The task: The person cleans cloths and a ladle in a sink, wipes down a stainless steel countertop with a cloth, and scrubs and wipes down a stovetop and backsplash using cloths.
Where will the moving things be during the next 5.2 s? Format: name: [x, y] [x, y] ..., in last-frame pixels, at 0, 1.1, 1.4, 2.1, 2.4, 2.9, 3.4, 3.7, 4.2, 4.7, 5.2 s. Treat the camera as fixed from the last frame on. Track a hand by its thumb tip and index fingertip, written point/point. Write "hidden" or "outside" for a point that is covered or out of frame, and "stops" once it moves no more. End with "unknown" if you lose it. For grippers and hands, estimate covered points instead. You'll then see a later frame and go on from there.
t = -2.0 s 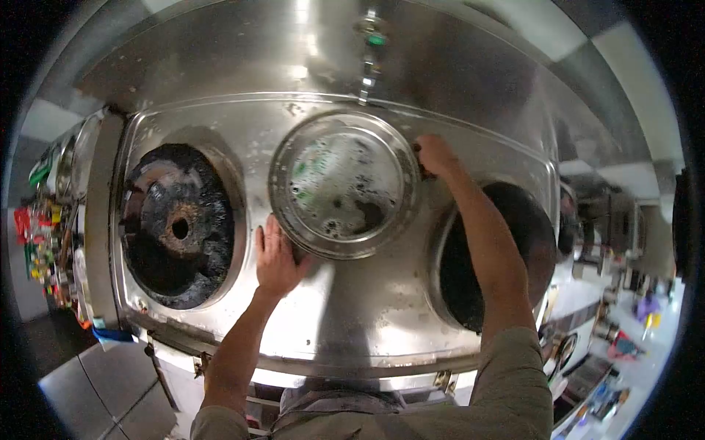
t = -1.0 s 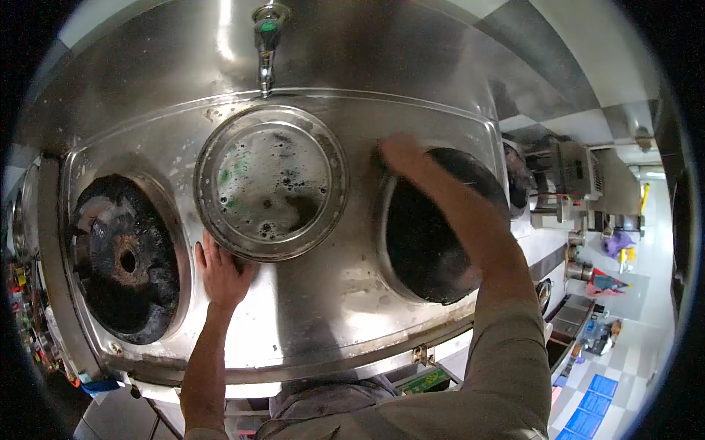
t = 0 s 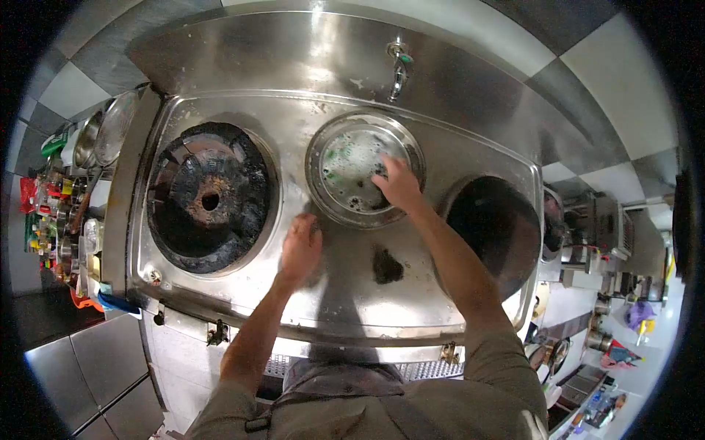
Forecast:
dark grey cloth: hidden [380, 163] [373, 189] [351, 201] [363, 187] [357, 192] [376, 201] [364, 187] [368, 184] [363, 186] [359, 189]
green striped cloth: [331, 174] [357, 173] [367, 170] [354, 158] [348, 153] [343, 160] [338, 166] [346, 163] [365, 158] stops
left hand: [317, 233]/[313, 216] [351, 175]/[340, 157] [361, 181]/[354, 168] [348, 152]/[355, 163] [357, 157]/[351, 164] [349, 165]/[351, 171] [330, 156]/[348, 160] [364, 182]/[346, 174] [359, 179]/[358, 161] [342, 194]/[346, 188] [338, 182]/[344, 169]
right hand: [373, 171]/[380, 156] [372, 194]/[375, 167] [373, 182]/[377, 172] [349, 158]/[358, 167] [366, 150]/[366, 148] [362, 155]/[365, 152] [347, 172]/[350, 166] [369, 170]/[375, 159] [384, 177]/[384, 164] [373, 195]/[367, 189] [388, 189]/[376, 184]

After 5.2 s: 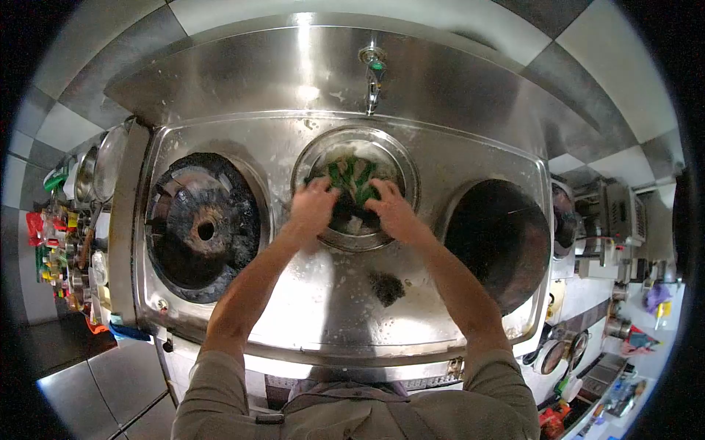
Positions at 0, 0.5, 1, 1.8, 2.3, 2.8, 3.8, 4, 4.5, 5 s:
dark grey cloth: [350, 209] [357, 203] [346, 202] [319, 202] [319, 295] [331, 283] [397, 287] [420, 252] [500, 131] [524, 141]
green striped cloth: [351, 176] [364, 180] [370, 170] [387, 142] [353, 231] [334, 252] [308, 280] stops
purple cloth: hidden hidden hidden [379, 190] [334, 260] stops
left hand: [327, 204]/[333, 189] [336, 192]/[326, 182] [346, 210]/[347, 194] [290, 162]/[303, 149] [306, 237]/[339, 244] [310, 275]/[328, 274] [372, 250]/[401, 256] [412, 225]/[425, 227] [530, 117]/[519, 130] [541, 119]/[530, 125]
right hand: [381, 207]/[368, 202] [376, 190]/[383, 176] [356, 198]/[353, 182] [400, 186]/[404, 143] [336, 247]/[343, 221] [334, 303]/[344, 287] [426, 291]/[428, 269] [448, 255]/[432, 244] [499, 124]/[490, 123] [538, 134]/[525, 128]

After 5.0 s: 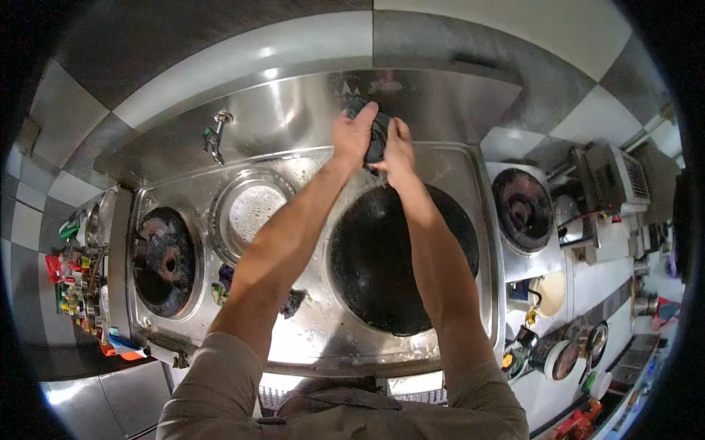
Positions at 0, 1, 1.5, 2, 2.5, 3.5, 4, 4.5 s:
dark grey cloth: [373, 133] [309, 67] [486, 77] [363, 111] [482, 132] [354, 72] [236, 145] [179, 134]
left hand: [372, 102]/[375, 114] [255, 135]/[252, 110] [265, 124]/[254, 80] [260, 125]/[255, 79] [262, 125]/[253, 80] [194, 126]/[187, 100] [149, 245]/[145, 232] [140, 260]/[135, 249]
right hand: [388, 118]/[387, 118] [305, 84]/[301, 57] [472, 76]/[499, 87] [372, 118]/[368, 110] [488, 127]/[488, 133] [339, 81]/[361, 67] [234, 164]/[229, 161] [183, 133]/[175, 128]

